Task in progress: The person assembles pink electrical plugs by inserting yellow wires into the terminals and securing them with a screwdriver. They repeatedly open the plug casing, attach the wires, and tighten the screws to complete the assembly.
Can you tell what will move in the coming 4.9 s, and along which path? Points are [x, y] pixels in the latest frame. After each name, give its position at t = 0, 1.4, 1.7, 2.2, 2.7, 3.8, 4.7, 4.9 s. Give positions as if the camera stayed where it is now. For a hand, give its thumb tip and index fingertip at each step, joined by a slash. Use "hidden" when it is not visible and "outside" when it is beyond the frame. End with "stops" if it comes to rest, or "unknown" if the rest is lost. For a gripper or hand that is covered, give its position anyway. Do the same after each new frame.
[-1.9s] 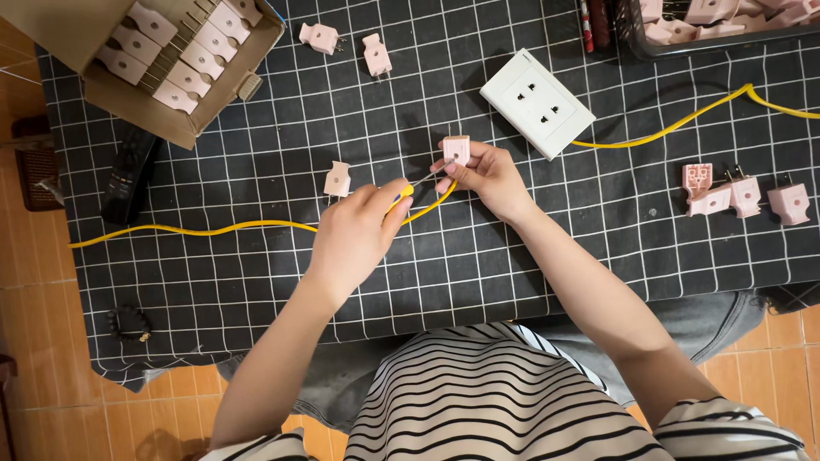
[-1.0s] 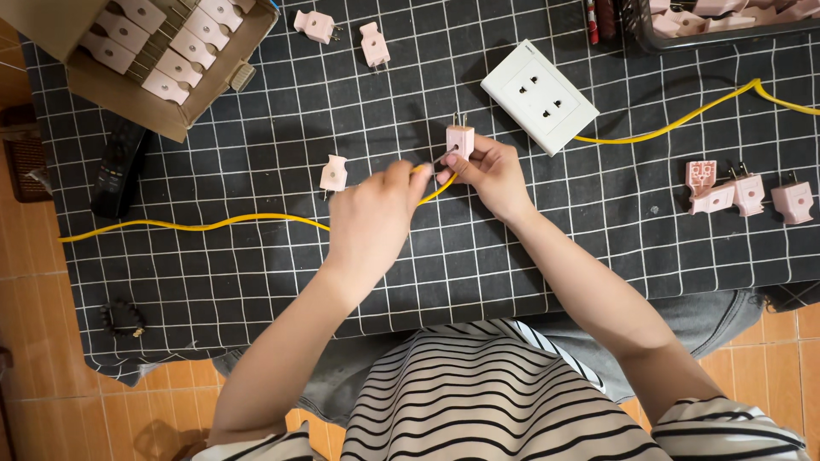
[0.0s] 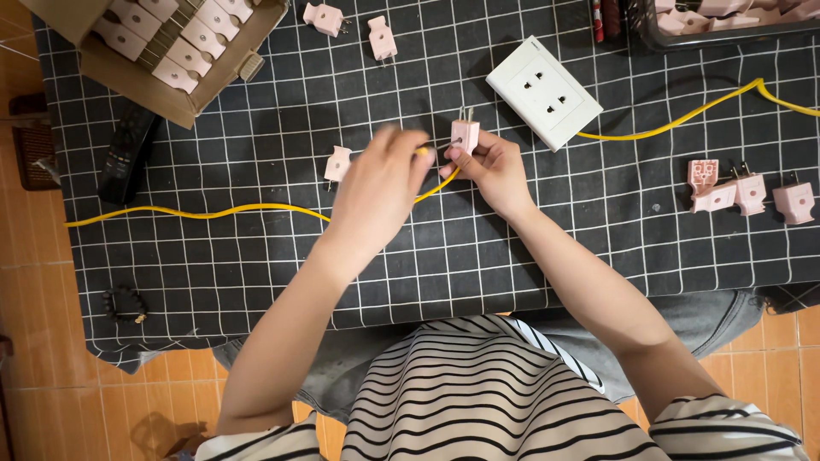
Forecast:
yellow and blue screwdriver: [424, 152] [435, 151] [432, 147] [433, 152] [427, 152] [340, 147] [293, 156] [293, 156]
pink plug cover half: [464, 136] [464, 137] [463, 137] [465, 136] [465, 137] [462, 136] [454, 147] [408, 129]
left hand: [430, 155]/[423, 141] [431, 148]/[408, 164] [425, 154]/[418, 155] [434, 149]/[408, 166] [422, 159]/[434, 137] [337, 157]/[340, 143] [466, 168]/[457, 123] [425, 144]/[412, 110]
right hand: [450, 150]/[448, 139] [454, 148]/[449, 137] [453, 149]/[452, 124] [457, 148]/[463, 113] [454, 150]/[461, 113] [453, 148]/[454, 115] [467, 139]/[454, 126] [470, 139]/[455, 127]

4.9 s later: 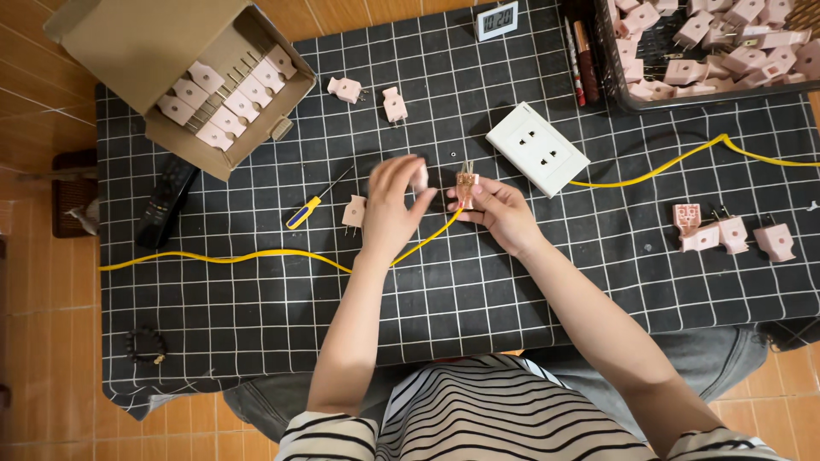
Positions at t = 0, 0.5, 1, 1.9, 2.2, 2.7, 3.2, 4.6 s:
yellow and blue screwdriver: [318, 200] [318, 200] [318, 200] [367, 211] [413, 228] [415, 226] [415, 219] [430, 242]
pink plug base half: [466, 188] [485, 173] [478, 179] stops
brass plug prong: [463, 175] [447, 164] [472, 181] [466, 198] [465, 202] [461, 207] [462, 203] [457, 194]
brass plug prong: [471, 175] [459, 164] [480, 179] [475, 194] [472, 201] [469, 204] [469, 200] [468, 196]
left hand: [433, 190]/[421, 162] [453, 206]/[445, 207] [466, 221]/[458, 213] [363, 223]/[363, 204] [407, 243]/[411, 225] [404, 233]/[416, 217] [407, 227]/[417, 212] [437, 241]/[431, 238]
right hand: [472, 186]/[458, 176] [479, 182]/[483, 158] [489, 177]/[480, 173] [476, 188]/[470, 190] [476, 192]/[469, 197] [471, 195]/[465, 202] [471, 194]/[465, 196] [477, 188]/[472, 184]

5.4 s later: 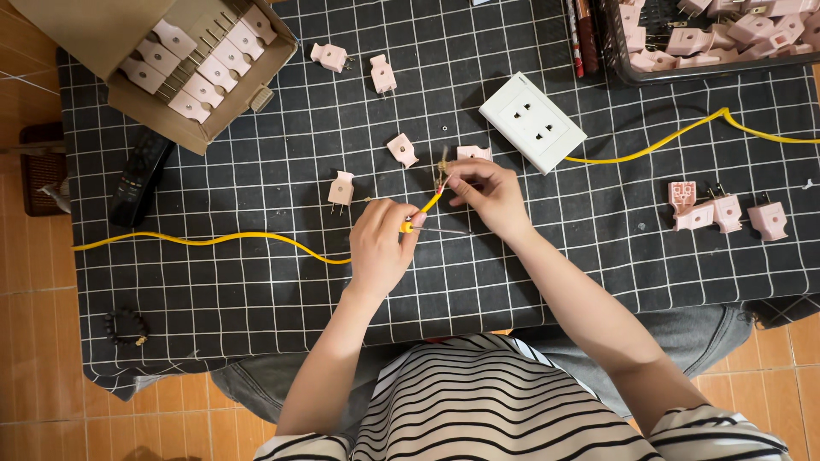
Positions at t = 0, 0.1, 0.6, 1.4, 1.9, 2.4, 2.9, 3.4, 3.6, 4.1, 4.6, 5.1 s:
yellow and blue screwdriver: [410, 227] [412, 230] [408, 208] [394, 210] [395, 211] [401, 210] [403, 206] [405, 207] [405, 204] [405, 213] [425, 222] [424, 227]
brass plug prong: [443, 165] [444, 187] stops
brass plug prong: [451, 172] [452, 166] [463, 176] [463, 189] [461, 190] [459, 192] [460, 189] [461, 187] [461, 185] [460, 187] [467, 178] [464, 181]
left hand: [422, 215]/[416, 217] [425, 218]/[419, 219] [402, 223]/[405, 199] [382, 222]/[393, 205] [382, 221]/[394, 208] [379, 226]/[398, 210] [391, 208]/[398, 205] [399, 202]/[400, 203] [398, 203]/[401, 202] [399, 215]/[403, 209] [434, 231]/[427, 216] [423, 226]/[422, 216]
right hand: [448, 180]/[446, 175] [456, 172]/[447, 172] [471, 169]/[459, 172] [463, 175]/[456, 180] [462, 175]/[456, 180] [459, 180]/[456, 184] [461, 175]/[459, 180] [460, 174]/[458, 177] [459, 174]/[456, 179] [459, 175]/[457, 178] [473, 163]/[463, 166] [470, 168]/[460, 176]

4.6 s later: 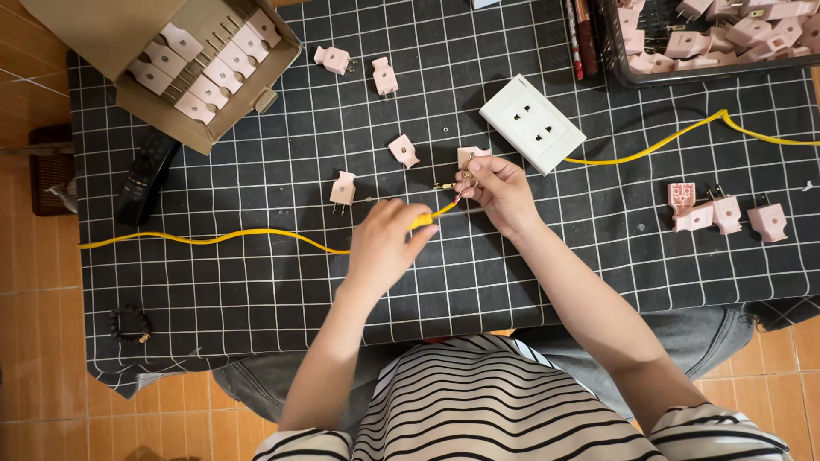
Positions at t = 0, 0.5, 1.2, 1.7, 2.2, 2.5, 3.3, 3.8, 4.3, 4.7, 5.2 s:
yellow and blue screwdriver: [425, 220] [424, 225] [394, 210] [311, 161] stops
yellow wire with stripped end: [277, 232] [275, 232] [261, 234] [245, 230] stops
pink plug base half: [473, 156] [473, 156] [473, 156] [473, 156] [473, 156] [469, 154] [458, 176] [453, 184] [453, 187] [458, 186] [462, 185]
brass plug prong: [468, 178] [464, 180] [466, 169] [461, 159] [453, 168] [447, 174] [444, 172] [441, 177] [443, 178] [447, 179] [451, 179]
left hand: [434, 229]/[428, 214] [423, 225]/[422, 215] [398, 203]/[394, 198] [311, 178]/[298, 162] [443, 179]/[461, 170] [434, 171]/[443, 166] [429, 170]/[440, 165] [427, 171]/[441, 171] [424, 171]/[441, 172] [426, 175]/[443, 173] [430, 175]/[446, 175]
right hand: [473, 162]/[463, 165] [470, 167]/[461, 175] [467, 162]/[468, 165] [465, 167]/[463, 158] [457, 178]/[455, 165] [469, 166]/[470, 149] [470, 163]/[453, 176] [460, 165]/[453, 190] [460, 168]/[459, 199] [449, 194]/[448, 172] [449, 188]/[449, 170]

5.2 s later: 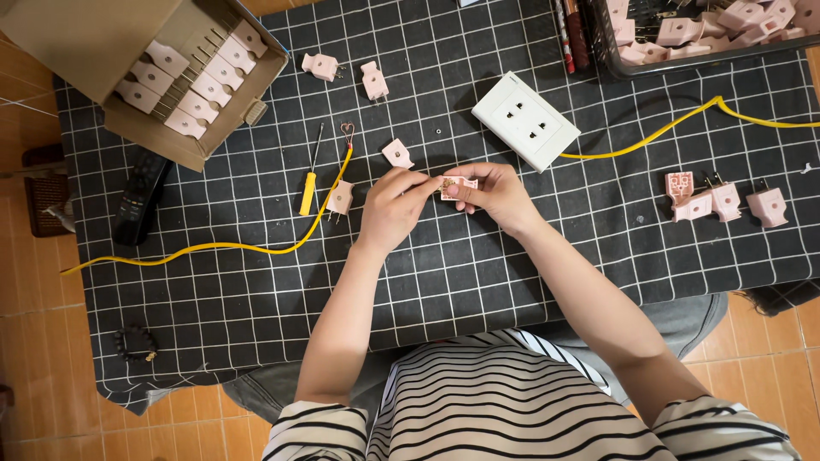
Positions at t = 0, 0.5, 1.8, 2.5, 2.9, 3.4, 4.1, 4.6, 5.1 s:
yellow and blue screwdriver: [311, 173] [311, 173] [416, 179] [420, 185] [421, 181] stops
pink plug base half: [459, 188] [465, 176] [481, 159] stops
brass plug prong: [447, 183] [447, 168] [467, 152] stops
left hand: [426, 181]/[442, 180] [361, 160]/[366, 147] [414, 185]/[410, 176] [419, 188]/[415, 182] [417, 186]/[411, 181] [423, 190]/[420, 172] [419, 187]/[408, 184] [424, 188]/[416, 183] [412, 185]/[410, 161]
right hand: [446, 192]/[445, 173] [454, 175]/[453, 160] [472, 158]/[474, 142] [471, 159]/[475, 141] [474, 157]/[478, 140] [473, 163]/[475, 146] stops

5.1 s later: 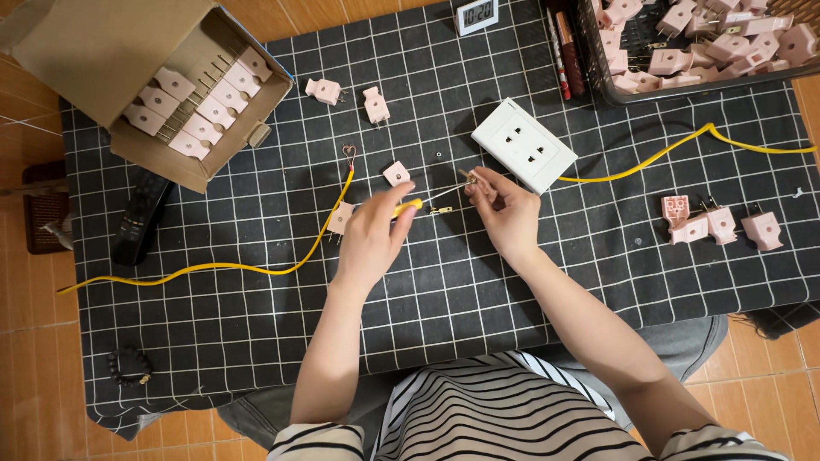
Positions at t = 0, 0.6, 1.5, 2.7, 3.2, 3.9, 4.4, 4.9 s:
yellow and blue screwdriver: [419, 202] [419, 204] [417, 204] [414, 207] [415, 206] [450, 216] [439, 221] [443, 233]
pink plug base half: [482, 184] [479, 187] [478, 186] [477, 188] [476, 187] [486, 177] [478, 183] [466, 197]
brass plug prong: [442, 210] [442, 210] [442, 210] [442, 210] [442, 210] [447, 210] [451, 211] [457, 218]
brass plug prong: [468, 177] [464, 179] [464, 180] [462, 181] [461, 180] [472, 167] [466, 176] [452, 190]
left hand: [413, 209]/[411, 185] [412, 213]/[423, 195] [413, 212]/[424, 189] [418, 211]/[416, 185] [420, 214]/[418, 191] [450, 223]/[456, 205] [435, 219]/[445, 210] [449, 225]/[456, 226]
right hand: [474, 187]/[477, 170] [472, 191]/[474, 172] [471, 190]/[474, 172] [469, 191]/[470, 173] [468, 190]/[471, 172] [478, 173]/[482, 161] [470, 178]/[472, 167] [453, 199]/[453, 187]

